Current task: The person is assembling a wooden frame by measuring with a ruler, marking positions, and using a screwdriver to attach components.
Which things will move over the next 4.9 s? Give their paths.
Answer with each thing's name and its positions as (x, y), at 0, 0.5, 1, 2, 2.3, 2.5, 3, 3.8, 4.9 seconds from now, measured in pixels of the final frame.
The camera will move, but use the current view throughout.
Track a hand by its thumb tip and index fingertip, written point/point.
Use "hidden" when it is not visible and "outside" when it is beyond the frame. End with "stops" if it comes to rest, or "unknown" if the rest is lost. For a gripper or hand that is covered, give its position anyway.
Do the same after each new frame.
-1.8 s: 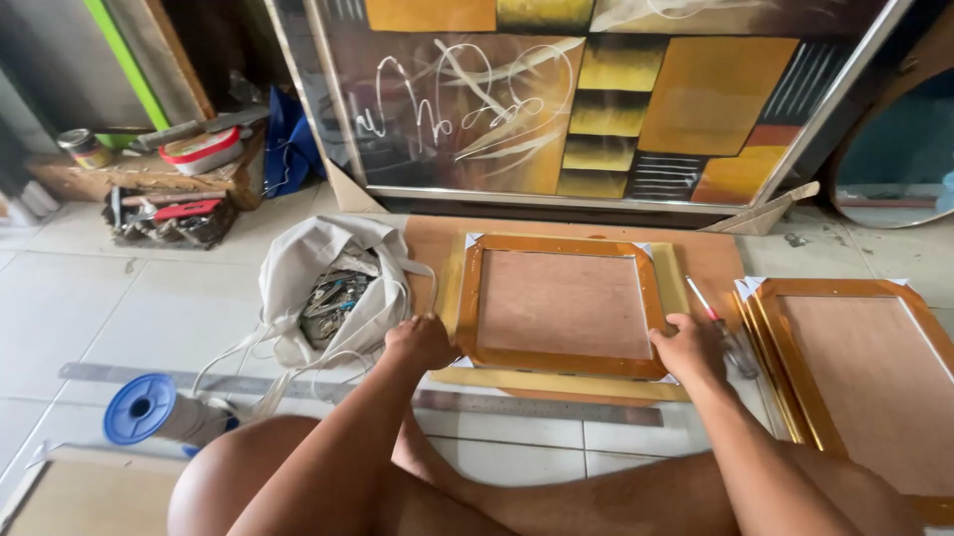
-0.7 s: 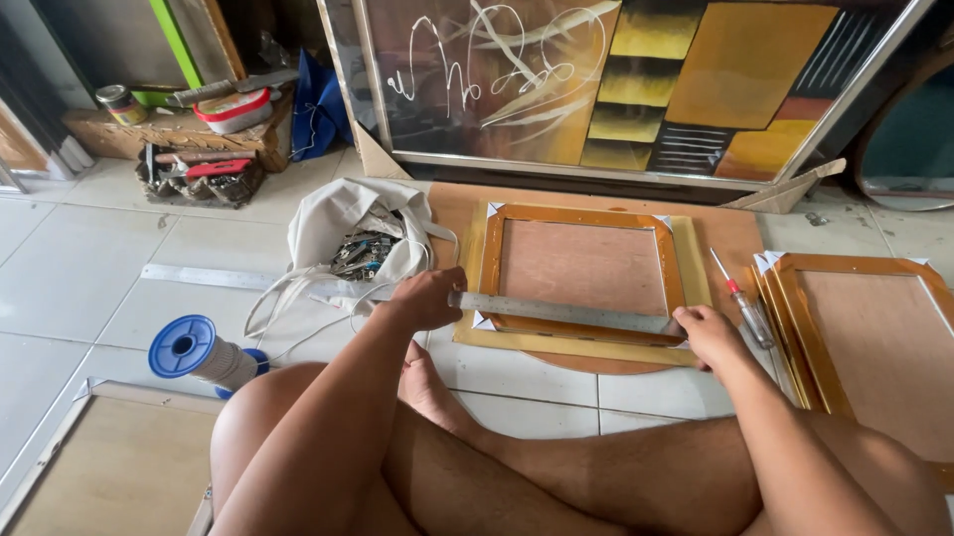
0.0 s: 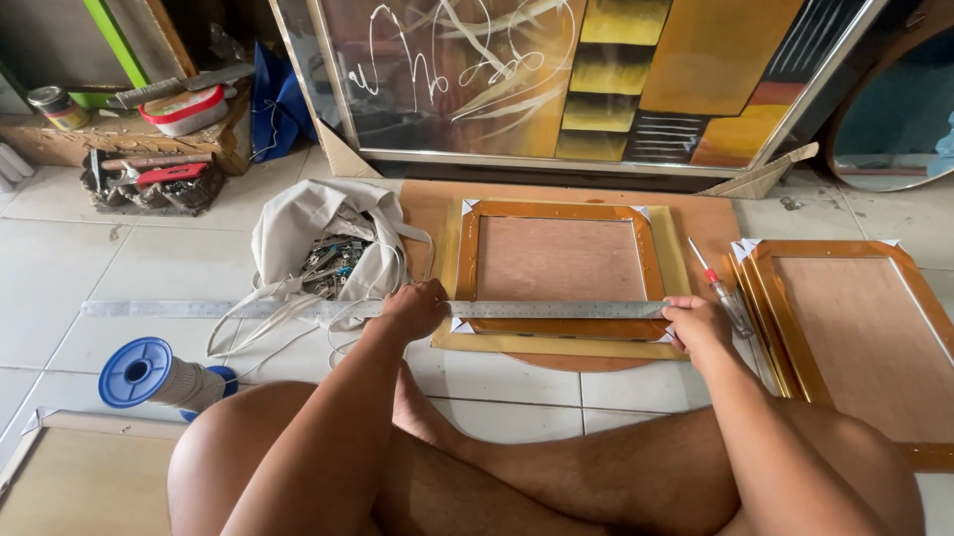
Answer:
screwdriver with clear and red handle: (718, 286) (718, 286) (718, 286) (713, 237) (745, 241) (739, 275) (702, 287) (693, 288) (651, 276)
left hand: (446, 306)/(444, 303) (452, 304)/(450, 301) (456, 306)/(451, 300) (455, 307)/(450, 301) (462, 309)/(457, 299) stops
right hand: (665, 309)/(670, 301) (667, 321)/(668, 312) (676, 325)/(673, 312) (719, 258)/(732, 214) (718, 226)/(745, 214) (716, 244)/(724, 258) (671, 275)/(686, 280) (664, 277)/(676, 280) (614, 266)/(616, 252)

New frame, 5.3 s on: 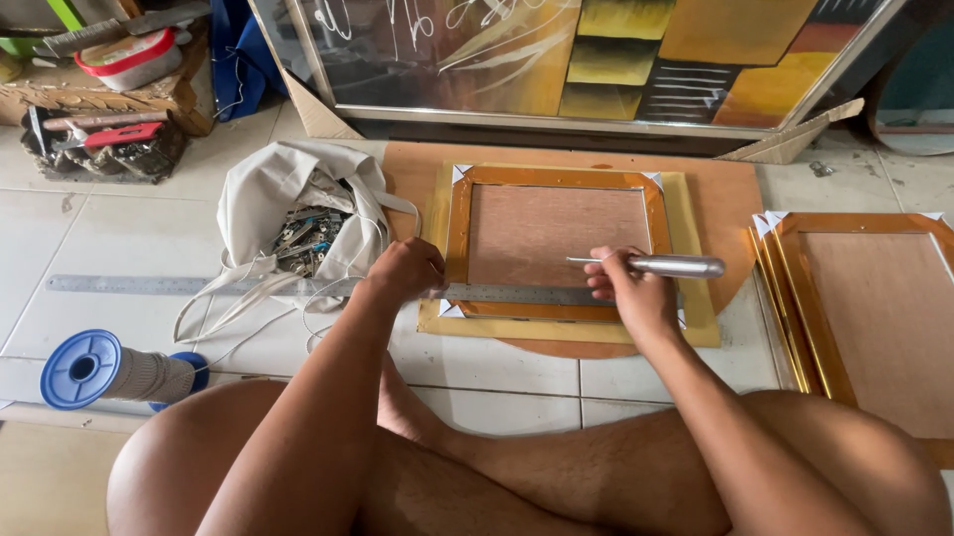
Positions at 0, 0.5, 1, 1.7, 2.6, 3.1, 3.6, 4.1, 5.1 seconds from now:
screwdriver with clear and red handle: (648, 264) (628, 257) (621, 257) (617, 259) (644, 249) (625, 258) (615, 261) (613, 264) (603, 269)
right hand: (601, 251)/(596, 255) (582, 268)/(590, 283) (582, 272)/(591, 292) (579, 274)/(587, 291) (604, 260)/(597, 280) (593, 275)/(594, 299) (584, 279)/(584, 296) (581, 280)/(581, 293) (571, 286)/(571, 302)

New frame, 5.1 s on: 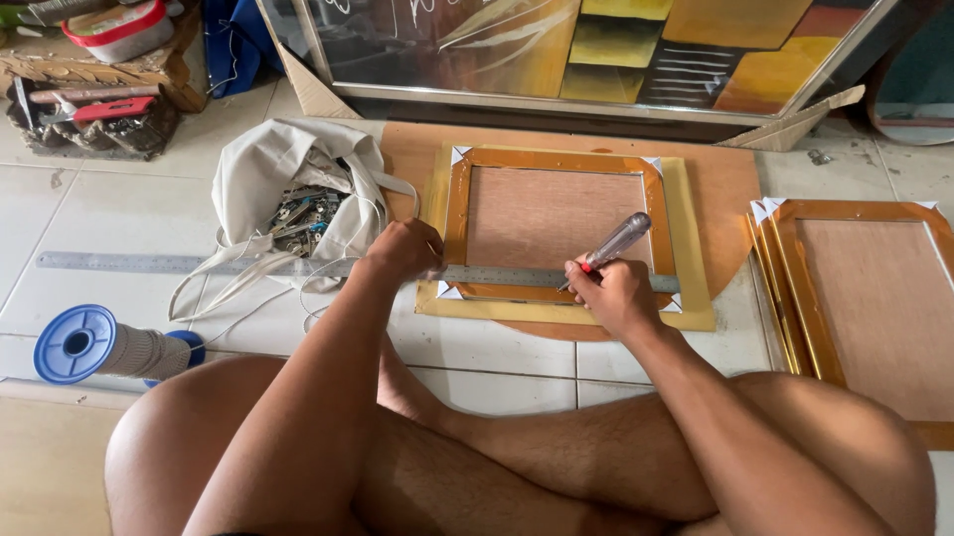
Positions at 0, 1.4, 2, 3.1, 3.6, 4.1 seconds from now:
long steel ruler: (352, 268) (355, 267) (351, 284) (264, 289) stops
screwdriver with clear and red handle: (604, 253) (596, 253) (687, 239) (314, 337) (303, 212) (308, 231)
left hand: (443, 264)/(446, 253) (445, 266)/(446, 257) (442, 287)/(437, 277) (298, 290)/(319, 262) (319, 308)/(343, 288) (308, 262)/(295, 254)
right hand: (571, 269)/(571, 286) (567, 270)/(569, 284) (643, 228)/(631, 236) (362, 337)/(322, 283) (284, 216)/(283, 221) (302, 254)/(302, 248)

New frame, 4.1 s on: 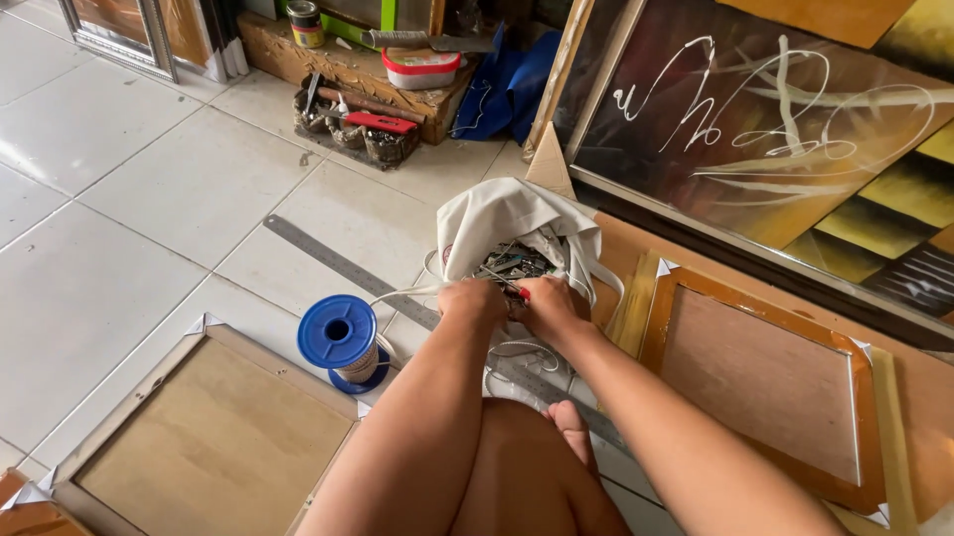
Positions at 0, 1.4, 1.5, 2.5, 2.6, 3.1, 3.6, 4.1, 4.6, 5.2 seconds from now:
screwdriver with clear and red handle: (526, 295) (533, 286) (545, 287) (558, 277) (558, 270) (551, 262) (556, 259) (555, 256) (729, 390) (941, 511)
left hand: (506, 319)/(487, 304) (492, 283)/(491, 286) (498, 290)/(502, 297) (506, 303)/(509, 296) (505, 291)/(509, 292) (508, 287)/(499, 291) (508, 294)/(518, 278) (509, 300)/(521, 285) (613, 333)/(621, 335) (747, 475)/(749, 476)
right hand: (513, 313)/(513, 307) (508, 302)/(511, 301) (514, 294)/(517, 288) (547, 284)/(551, 289) (546, 278)/(541, 280) (538, 270)/(533, 263) (545, 275)/(533, 266) (528, 267)/(529, 261) (689, 390)/(686, 394) (884, 485)/(866, 467)

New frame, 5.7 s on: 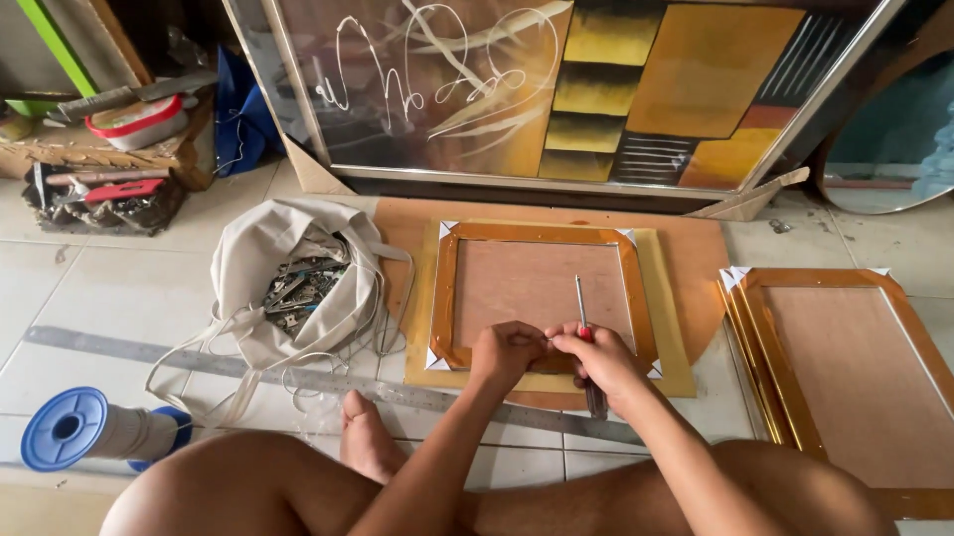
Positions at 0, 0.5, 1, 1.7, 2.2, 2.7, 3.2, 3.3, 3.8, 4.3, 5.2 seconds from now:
screwdriver with clear and red handle: (586, 342) (588, 344) (601, 332) (617, 311) (598, 323) (597, 326) (587, 330) (584, 330) (575, 332) (572, 334) (562, 336)
small metal hanger with screw: (547, 341) (551, 339) (538, 332) (538, 351) (541, 348) (540, 350) (542, 354) (542, 353) (538, 363) (543, 361) (543, 357)
left hand: (543, 352)/(546, 339) (543, 349)/(546, 335) (534, 339)/(536, 333) (536, 359)/(535, 348) (535, 353)/(539, 349) (534, 353)/(538, 349) (536, 355)/(541, 351) (535, 355)/(541, 352) (537, 358)/(539, 353) (541, 372)/(543, 352) (545, 377)/(550, 359)
right hand: (552, 339)/(549, 332) (558, 341)/(556, 337) (582, 321)/(586, 307) (634, 310)/(651, 290) (609, 321)/(624, 300) (608, 323)/(622, 302) (602, 332)/(610, 285) (598, 333)/(601, 289) (587, 333)/(583, 296) (586, 330)/(570, 328) (581, 327)/(555, 333)

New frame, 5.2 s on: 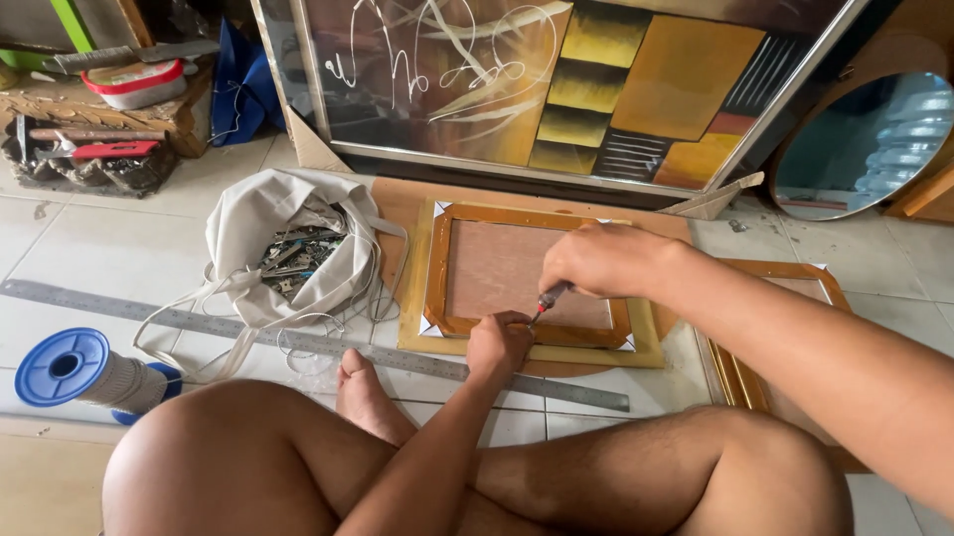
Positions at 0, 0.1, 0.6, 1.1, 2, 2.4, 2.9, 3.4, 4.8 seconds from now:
right hand: (569, 288)/(545, 294) (567, 292)/(551, 299) (544, 280)/(572, 278) (543, 303)/(552, 307) (561, 300)/(557, 303) (547, 285)/(569, 281) (553, 303)/(560, 302) (583, 280)/(556, 295) (550, 284)/(566, 304)

